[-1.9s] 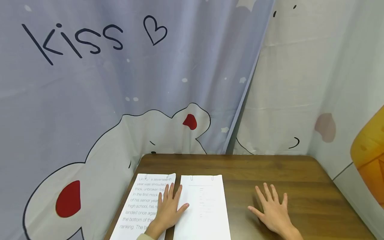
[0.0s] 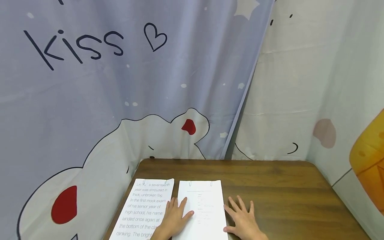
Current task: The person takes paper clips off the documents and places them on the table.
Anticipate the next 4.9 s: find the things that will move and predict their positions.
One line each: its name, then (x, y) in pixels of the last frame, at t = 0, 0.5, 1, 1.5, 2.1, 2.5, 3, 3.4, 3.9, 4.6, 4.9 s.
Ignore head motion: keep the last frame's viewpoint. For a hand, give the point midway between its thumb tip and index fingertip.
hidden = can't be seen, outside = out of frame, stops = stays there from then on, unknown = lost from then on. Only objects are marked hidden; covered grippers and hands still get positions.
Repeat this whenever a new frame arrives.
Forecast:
white document with small print: (200, 212) (200, 211) (201, 211) (201, 210) (204, 210) (206, 210) (208, 210) (208, 210) (209, 211) (211, 212) (213, 212)
blue paper clip: (211, 183) (211, 184) (211, 184) (210, 182) (216, 178) (217, 177) (222, 179) (223, 180) (223, 181) (225, 181) (227, 181)
green paper clip: (190, 183) (191, 180) (191, 179) (191, 178) (193, 175) (194, 175) (196, 177) (197, 178) (198, 179) stops
left hand: (188, 203) (184, 199) (183, 198) (181, 197) (183, 197) (184, 198) (186, 200) (186, 202) (187, 203) (189, 204) (190, 204)
right hand: (221, 216) (221, 218) (221, 219) (219, 207) (225, 185) (225, 177) (220, 176) (219, 178) (220, 179) stops

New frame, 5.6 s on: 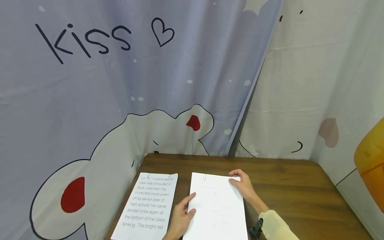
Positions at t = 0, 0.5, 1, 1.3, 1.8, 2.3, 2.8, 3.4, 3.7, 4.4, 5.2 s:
blue paper clip: (232, 178) (231, 177) (232, 173) (233, 172) (238, 170) (244, 174) (249, 183) (251, 190) (251, 193) (252, 197) (251, 198)
right hand: (227, 176) (227, 175) (229, 172) (230, 170) (235, 168) (241, 172) (246, 182) (248, 189) (248, 193) (248, 196) (250, 189)

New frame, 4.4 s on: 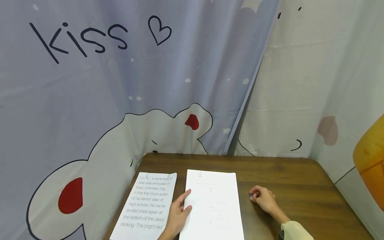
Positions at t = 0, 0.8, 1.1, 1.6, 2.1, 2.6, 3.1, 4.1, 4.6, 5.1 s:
white document with small print: (211, 206) (212, 206) (213, 206) (215, 207) (216, 208) (218, 208) (219, 208) (220, 207) stops
green paper clip: (199, 174) (200, 175) (201, 175) (203, 176) (203, 177) (206, 177) (207, 176) (209, 176) stops
left hand: (189, 197) (190, 197) (191, 198) (192, 199) (193, 199) (195, 200) (195, 200) (197, 199) stops
right hand: (247, 195) (249, 188) (247, 182) (241, 171) (229, 169) (218, 172) (214, 172) (210, 174) stops

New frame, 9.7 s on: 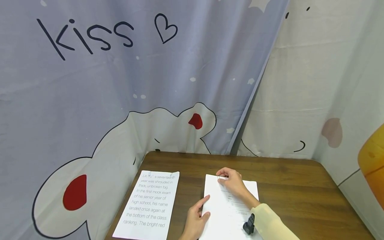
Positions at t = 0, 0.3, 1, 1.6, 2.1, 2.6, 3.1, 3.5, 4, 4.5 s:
white document with small print: (231, 210) (231, 210) (232, 211) (229, 210) (223, 210) (220, 209) (216, 208) (214, 209) (213, 208) (212, 206)
green paper clip: (219, 178) (220, 177) (223, 175) (236, 175) (246, 177) (252, 180) (257, 186) (257, 193) (256, 195) (255, 196)
left hand: (208, 203) (208, 203) (208, 204) (205, 204) (200, 204) (198, 200) (194, 199) (192, 200) (192, 199) (191, 196)
right hand: (215, 176) (216, 176) (220, 173) (233, 173) (243, 174) (250, 178) (254, 186) (253, 192) stops

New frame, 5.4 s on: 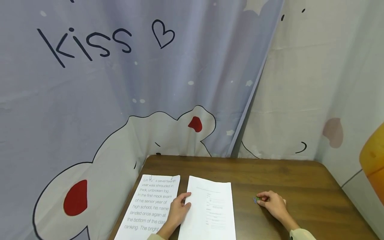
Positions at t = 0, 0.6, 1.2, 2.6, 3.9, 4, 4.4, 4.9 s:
white document with large print: (150, 207) (150, 207) (150, 207) (150, 207) (154, 203) (154, 201) (156, 196) (161, 191)
left hand: (189, 197) (184, 196) (168, 194) (145, 199) (142, 187) (141, 185) (139, 180) (142, 176)

